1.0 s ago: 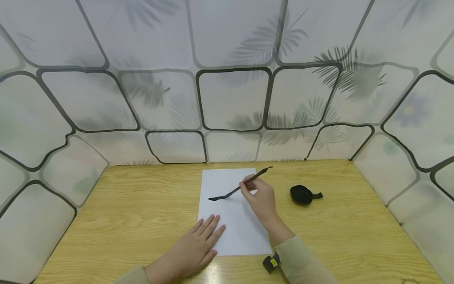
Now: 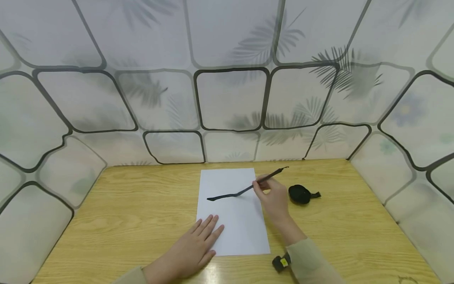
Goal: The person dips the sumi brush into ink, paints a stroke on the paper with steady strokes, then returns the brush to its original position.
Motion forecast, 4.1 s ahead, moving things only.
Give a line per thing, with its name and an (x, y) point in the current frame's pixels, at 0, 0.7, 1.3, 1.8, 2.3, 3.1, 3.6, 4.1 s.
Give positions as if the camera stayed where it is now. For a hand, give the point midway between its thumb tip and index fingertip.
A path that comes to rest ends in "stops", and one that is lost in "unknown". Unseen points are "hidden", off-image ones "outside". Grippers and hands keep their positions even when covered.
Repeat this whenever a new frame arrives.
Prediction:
black sumi brush: (260, 181) (270, 182) (274, 183) (274, 181) (275, 183) (273, 182) stops
right hand: (254, 182) (263, 183) (267, 183) stops

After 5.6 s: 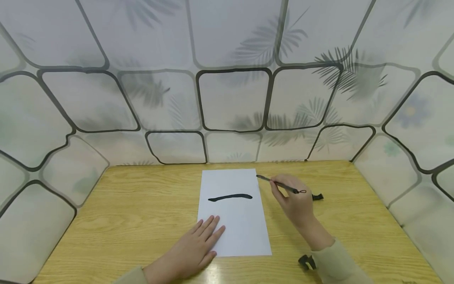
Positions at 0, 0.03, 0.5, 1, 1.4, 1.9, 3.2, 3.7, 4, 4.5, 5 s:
black sumi brush: (279, 184) (279, 184) (280, 186) (281, 189) (282, 193) (282, 197) (289, 203) (297, 206) (302, 207) (310, 208) (316, 209)
right hand: (271, 179) (271, 179) (274, 182) (276, 183) (276, 186) (276, 191) (286, 198) (293, 201) (299, 203) (308, 205) (314, 206)

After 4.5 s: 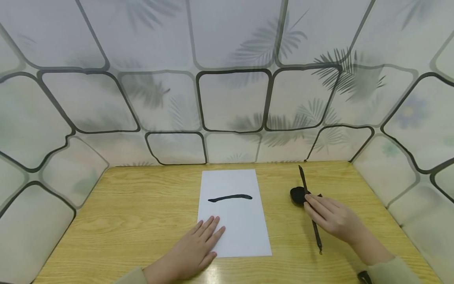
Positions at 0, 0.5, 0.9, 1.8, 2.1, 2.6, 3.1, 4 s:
black sumi brush: (310, 208) (316, 209) (322, 210) (325, 214) stops
right hand: (308, 205) (314, 206) (320, 208) (324, 215) (324, 217) stops

